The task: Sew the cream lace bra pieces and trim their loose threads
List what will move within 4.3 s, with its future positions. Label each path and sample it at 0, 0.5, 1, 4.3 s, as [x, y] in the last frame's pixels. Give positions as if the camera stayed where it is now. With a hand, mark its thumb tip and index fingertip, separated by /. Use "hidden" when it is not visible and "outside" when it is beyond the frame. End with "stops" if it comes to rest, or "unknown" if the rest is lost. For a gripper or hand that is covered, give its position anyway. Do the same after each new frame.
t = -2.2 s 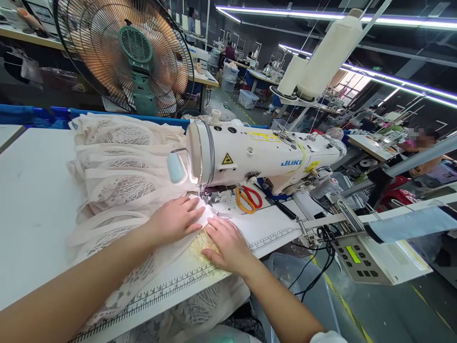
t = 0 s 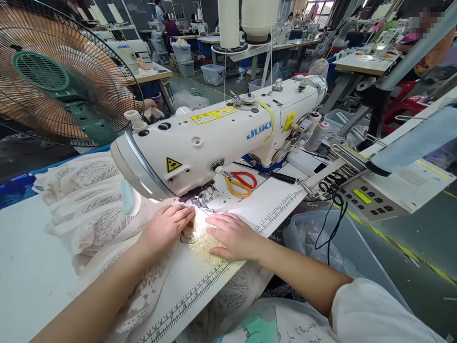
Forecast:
cream lace bra: [129, 250] [127, 251] [115, 237] [100, 199]
cream lace bra: [220, 300] [220, 300] [220, 300] [130, 271]
left hand: [185, 221]/[196, 214] [174, 235]/[169, 243] [133, 276]/[128, 255] [60, 294]/[35, 263]
right hand: [208, 254]/[205, 234] [208, 253]/[206, 234] [214, 261]/[207, 246] [193, 232]/[192, 237]

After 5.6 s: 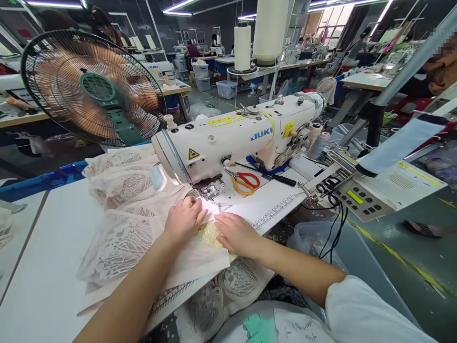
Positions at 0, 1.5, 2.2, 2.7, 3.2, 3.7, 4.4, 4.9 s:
cream lace bra: [139, 244] [144, 236] stops
left hand: [203, 210]/[201, 203] [201, 225]/[205, 219] [200, 221]/[206, 217] [197, 218]/[205, 215] stops

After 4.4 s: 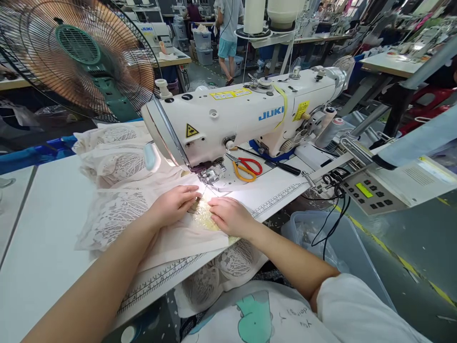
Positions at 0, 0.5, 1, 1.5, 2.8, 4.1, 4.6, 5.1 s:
cream lace bra: [136, 217] [136, 218] [135, 218] [134, 218] [135, 208] [129, 244] [138, 233] [138, 227]
left hand: [193, 200]/[201, 196] [194, 200]/[202, 197] [191, 199]/[201, 195] [188, 204]/[201, 200] [180, 193]/[195, 188] unknown
right hand: [211, 217]/[209, 215] [211, 216]/[208, 216] [212, 217]/[208, 216] [212, 216]/[207, 216] [210, 216]/[205, 217] [221, 215]/[221, 215] [200, 212]/[202, 209] [191, 219]/[188, 207]

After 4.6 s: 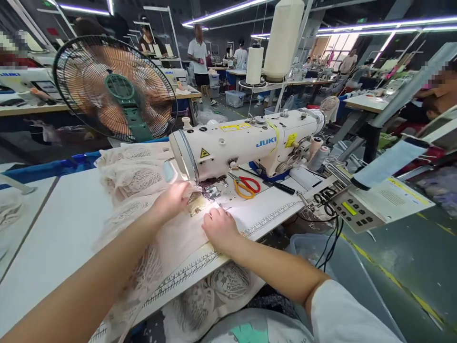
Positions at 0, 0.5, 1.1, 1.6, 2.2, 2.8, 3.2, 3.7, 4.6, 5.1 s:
cream lace bra: [146, 240] [147, 235] [145, 237] [145, 234] stops
right hand: [203, 224]/[205, 222] [194, 231]/[192, 220] [209, 227]/[206, 219] [210, 225]/[208, 222] [210, 225]/[208, 222] [210, 223]/[209, 222] [211, 222]/[209, 221] stops

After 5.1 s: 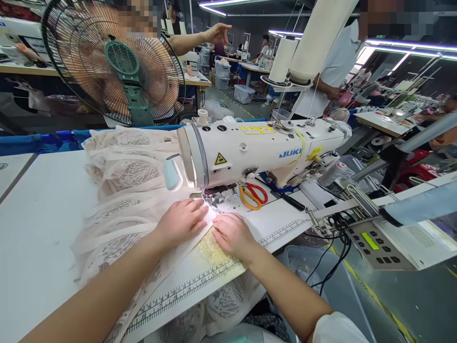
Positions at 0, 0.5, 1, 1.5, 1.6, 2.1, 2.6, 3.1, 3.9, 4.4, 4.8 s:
cream lace bra: [132, 238] [130, 240] [129, 239] [128, 239] [129, 238] [127, 240] [126, 236] [129, 237] [120, 221] [117, 208] [117, 208]
cream lace bra: [204, 311] [204, 311] [204, 311] [204, 311] [204, 311] [204, 311] [204, 311] [204, 311] [204, 317] [261, 341] [143, 266]
left hand: [204, 221]/[207, 212] [206, 220]/[208, 209] [205, 221]/[207, 212] [205, 220]/[207, 210] [204, 219]/[207, 209] [206, 222]/[209, 216] [200, 214]/[208, 213] [183, 243]/[174, 252] [150, 282]/[160, 258] outside/[234, 314] unknown
right hand: [214, 232]/[211, 231] [214, 230]/[211, 230] [214, 230]/[211, 229] [215, 230]/[211, 229] [215, 230]/[211, 229] [216, 227]/[212, 230] [216, 227]/[214, 231] [218, 226]/[215, 232] [242, 282]/[237, 276] [291, 314]/[286, 310] [217, 240]/[215, 237]

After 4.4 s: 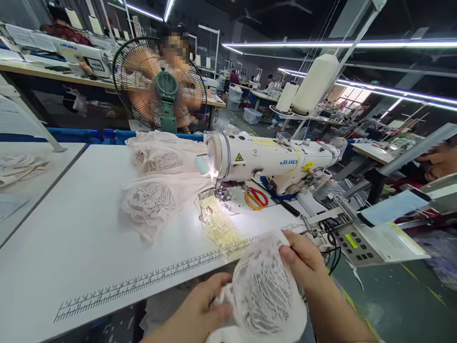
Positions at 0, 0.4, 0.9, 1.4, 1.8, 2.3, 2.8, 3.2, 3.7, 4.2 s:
cream lace bra: [257, 295] [166, 236] [154, 228] [160, 223] [158, 222] [158, 222] [156, 220] [157, 217] [157, 213] [156, 211]
right hand: [281, 250]/[277, 261] [226, 223]/[224, 222] [214, 209]/[212, 213] [226, 232]/[223, 225] [225, 233]/[222, 226] [220, 230]/[218, 222] [219, 228]/[216, 222] [221, 227]/[218, 224] stops

